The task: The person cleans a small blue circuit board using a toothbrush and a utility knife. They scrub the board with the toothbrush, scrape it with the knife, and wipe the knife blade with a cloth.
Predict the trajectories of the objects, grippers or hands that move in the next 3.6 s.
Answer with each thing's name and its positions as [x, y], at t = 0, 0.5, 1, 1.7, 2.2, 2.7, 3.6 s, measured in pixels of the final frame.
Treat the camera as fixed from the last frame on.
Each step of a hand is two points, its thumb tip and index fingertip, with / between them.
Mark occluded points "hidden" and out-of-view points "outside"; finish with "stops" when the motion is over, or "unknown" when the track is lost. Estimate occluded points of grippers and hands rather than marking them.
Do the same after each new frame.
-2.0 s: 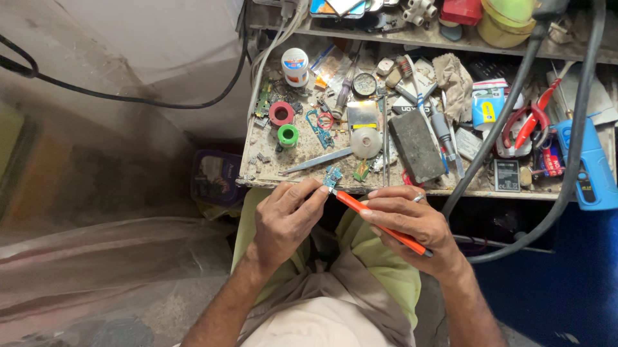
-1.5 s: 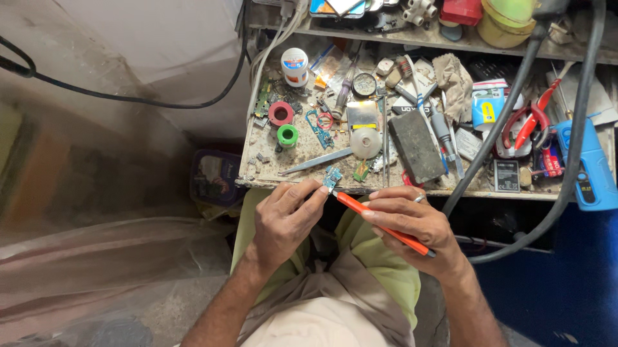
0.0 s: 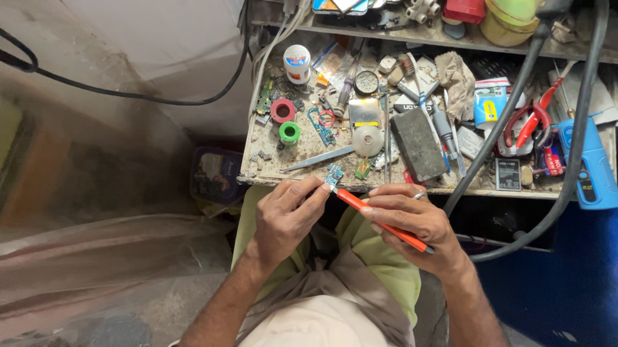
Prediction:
orange utility knife: [382, 220] [383, 220] [382, 220] [383, 222] [383, 222] [385, 221] [395, 219]
right hand: [378, 231]/[365, 212] [376, 230]/[365, 212] [377, 231]/[365, 211] [377, 231]/[366, 212] [379, 233]/[366, 213] [379, 229]/[368, 212] [388, 219]/[378, 200]

